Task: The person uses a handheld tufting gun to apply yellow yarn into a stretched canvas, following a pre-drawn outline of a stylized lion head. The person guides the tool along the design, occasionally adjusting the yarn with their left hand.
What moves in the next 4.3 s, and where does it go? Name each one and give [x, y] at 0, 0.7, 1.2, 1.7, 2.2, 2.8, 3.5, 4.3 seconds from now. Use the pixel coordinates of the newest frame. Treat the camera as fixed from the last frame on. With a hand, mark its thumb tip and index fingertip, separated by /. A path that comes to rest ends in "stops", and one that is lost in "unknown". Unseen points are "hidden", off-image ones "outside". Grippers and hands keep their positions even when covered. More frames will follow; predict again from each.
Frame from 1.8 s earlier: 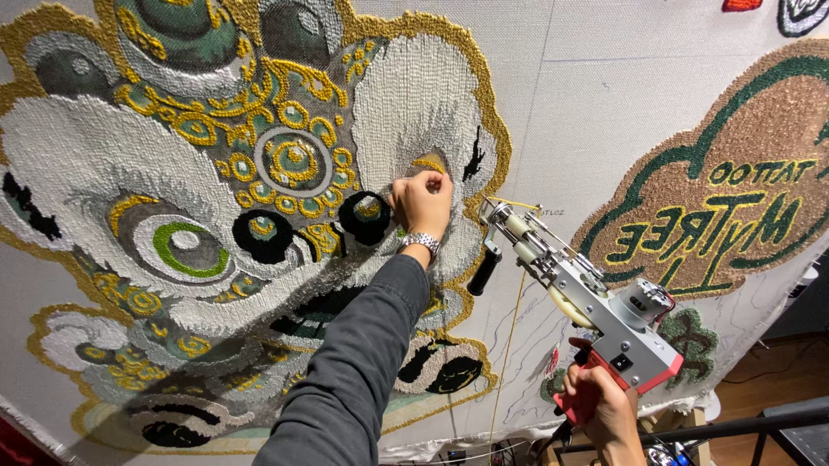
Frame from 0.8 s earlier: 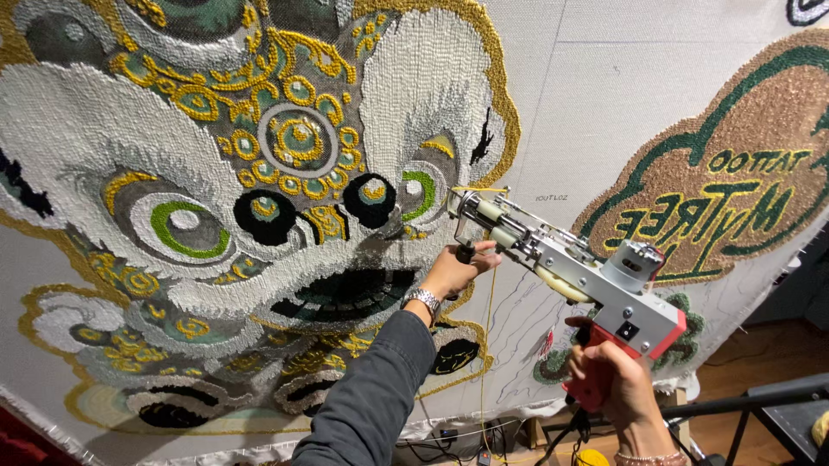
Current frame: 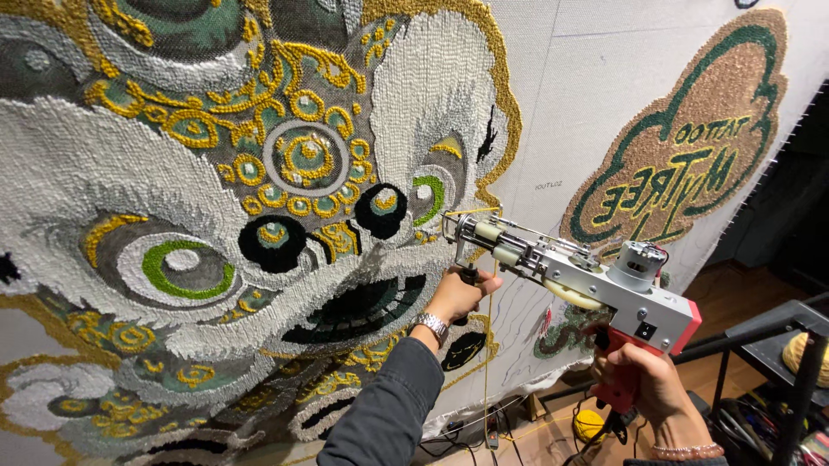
silver tufting gun with red handle: [596, 285] [606, 259] [599, 228] [591, 227] [590, 232] [595, 225] [565, 209] [543, 205]
yellow yarn strand: [488, 330] [487, 316] [478, 302] [465, 299] [462, 298] [465, 300] [447, 286] [449, 290]
left hand: [500, 283]/[491, 285] [497, 257]/[493, 264] [485, 222]/[477, 234] [479, 221]/[474, 235] [477, 222]/[474, 233] [480, 221]/[474, 235] [462, 207]/[450, 212] [440, 198]/[432, 214]
right hand: [618, 356]/[591, 335] [622, 327]/[608, 322] [610, 296]/[610, 297] [599, 298]/[584, 289] [597, 304]/[605, 308] [601, 299]/[601, 293] [564, 277]/[540, 262] [520, 261]/[511, 260]

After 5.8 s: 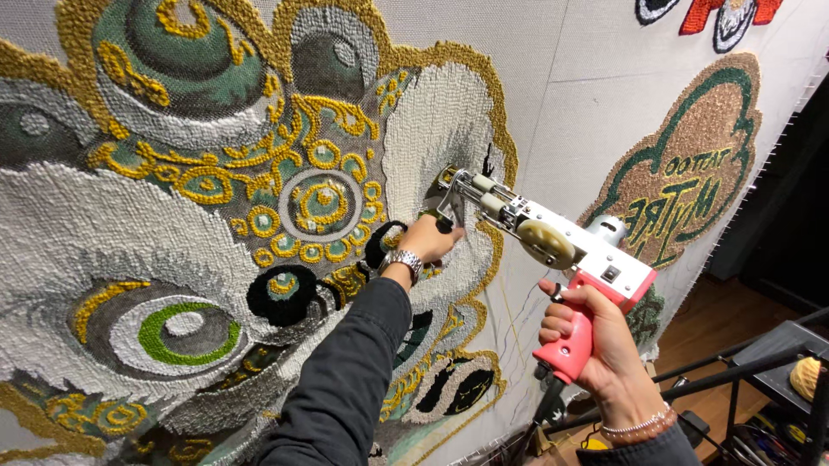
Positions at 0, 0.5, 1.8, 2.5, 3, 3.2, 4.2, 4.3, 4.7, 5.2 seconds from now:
silver tufting gun with red handle: [563, 237] [614, 272] [632, 288] [629, 284] [626, 276] [630, 272] [558, 247] [538, 256] [439, 327] [421, 363]
yellow yarn strand: [508, 317] [522, 326] [560, 338] [569, 338] [563, 338] [559, 339] [502, 361] [508, 363] [572, 406] [494, 210]
left hand: [464, 234]/[446, 243] [524, 266]/[521, 254] [458, 182]/[447, 180] [439, 164]/[433, 168] [446, 192]/[443, 170] [472, 227]/[456, 215] [477, 302]/[484, 296] [453, 307]/[464, 300] [400, 364]/[405, 373] [377, 401]/[385, 410]
right hand: [567, 293]/[544, 286] [630, 345]/[595, 328] [644, 352]/[612, 335] [644, 350]/[611, 332] [644, 343]/[608, 327] [650, 337]/[612, 324] [514, 407]/[508, 395] [541, 400]/[541, 398] [668, 360]/[659, 351] unknown

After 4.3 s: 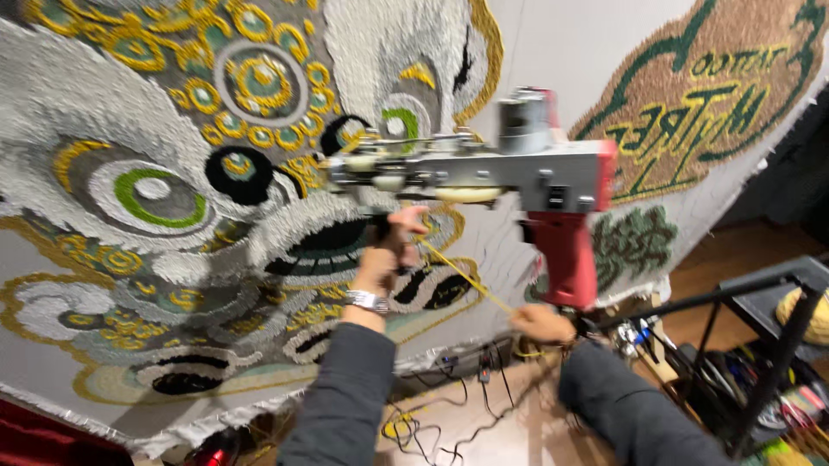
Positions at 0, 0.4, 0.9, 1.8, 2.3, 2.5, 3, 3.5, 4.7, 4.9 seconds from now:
silver tufting gun with red handle: [499, 171] [401, 236] [381, 268] [440, 253] [481, 255] [493, 251] [559, 196] [566, 182] [559, 172] [560, 171]
yellow yarn strand: [469, 280] [521, 324] [469, 120] [351, 389] [395, 355] [397, 346] [412, 288] [428, 263] [421, 257] [420, 258]
left hand: [401, 214]/[420, 211] [357, 264]/[363, 274] [334, 294]/[343, 304] [358, 281]/[368, 280] [395, 284]/[402, 290] [403, 277]/[407, 285] [447, 180]/[440, 192] [457, 168]/[451, 180] [453, 162]/[442, 182] [452, 161]/[443, 181]
right hand: [507, 320]/[510, 319] [639, 297]/[635, 288] unknown

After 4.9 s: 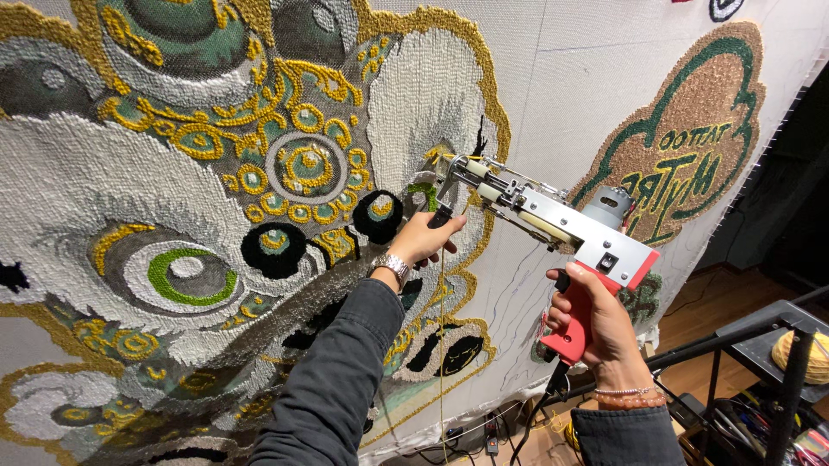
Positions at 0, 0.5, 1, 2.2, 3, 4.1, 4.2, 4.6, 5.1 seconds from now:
silver tufting gun with red handle: [565, 224] [560, 213] [530, 191] [528, 198] [530, 205] [582, 248] [587, 252] [599, 259] [603, 258]
yellow yarn strand: [442, 311] [441, 310] [418, 291] [435, 290] [469, 293] [489, 303] [495, 304] [516, 291] [530, 295]
left hand: [464, 219]/[454, 236] [460, 213]/[455, 227] [434, 203]/[431, 209] [429, 200]/[422, 208] [411, 198]/[406, 208] [495, 245]/[489, 238] [499, 252]/[498, 242] [504, 237]/[493, 232] [429, 156]/[426, 153]
right hand: [575, 268]/[550, 275] [568, 254]/[545, 265] [523, 239]/[511, 241] [519, 241]/[512, 244] [524, 239]/[515, 239] [590, 312]/[562, 298] [595, 316]/[567, 303] [598, 320]/[595, 328] [600, 316]/[577, 301]

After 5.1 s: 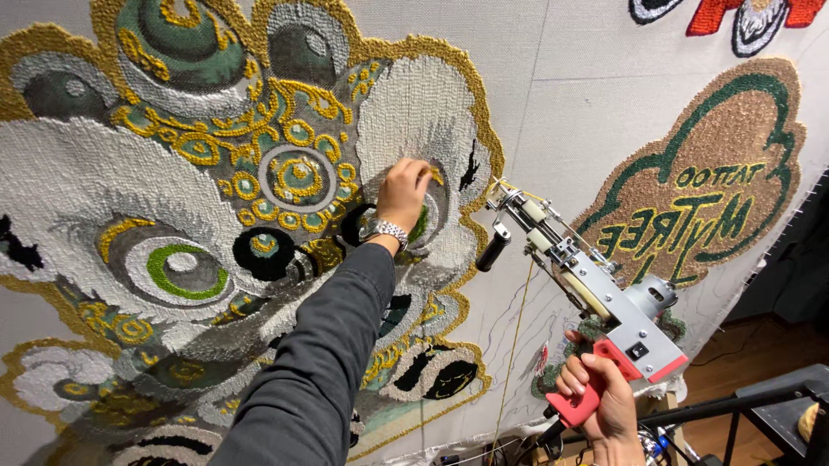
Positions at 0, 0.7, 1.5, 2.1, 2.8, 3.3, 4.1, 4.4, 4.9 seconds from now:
silver tufting gun with red handle: [598, 295] [597, 290] [591, 248] [582, 237] [573, 233] [539, 214] [527, 214] stops
yellow yarn strand: [518, 324] [508, 322] [486, 327] [480, 324] [471, 323] [467, 315] [452, 306] stops
left hand: [430, 174]/[428, 171] [427, 183]/[426, 192] [493, 259]/[492, 265] [487, 251]/[484, 252] [482, 249]/[479, 254] [459, 231]/[450, 233] [449, 220]/[433, 213] [446, 220]/[437, 217] [453, 217]/[434, 215]
right hand: [588, 356]/[567, 337] [589, 351]/[584, 351] [607, 310]/[589, 306] [594, 295]/[574, 288] [586, 288]/[586, 296] [556, 269]/[553, 249] [558, 263]/[573, 251] [561, 265]/[576, 253] [562, 262]/[563, 230]

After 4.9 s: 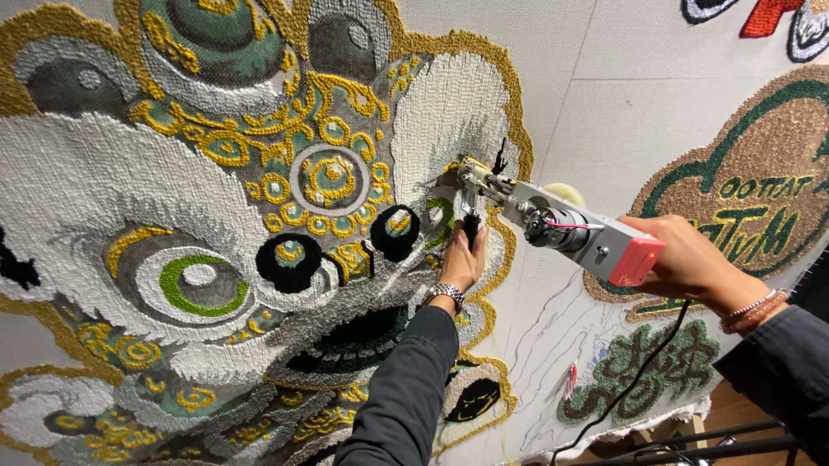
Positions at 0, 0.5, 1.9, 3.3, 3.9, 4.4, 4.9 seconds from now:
silver tufting gun with red handle: [567, 225] [565, 228] [639, 292] [618, 304] [624, 253] [624, 230] [624, 226]
yellow yarn strand: [490, 317] [497, 322] [552, 328] [540, 335] [521, 328] [510, 330] [512, 328]
left hand: [483, 229]/[459, 228] [482, 233]/[463, 228] [461, 189]/[453, 180] [455, 176]/[449, 180] [510, 253]/[504, 242] [515, 256]/[519, 259] [520, 248]/[519, 254]
right hand: [611, 276]/[611, 242] [614, 273]/[604, 229] [634, 357]/[608, 322] [623, 373]/[600, 343] [654, 329]/[612, 299] [656, 298]/[619, 275] [656, 293]/[620, 272]

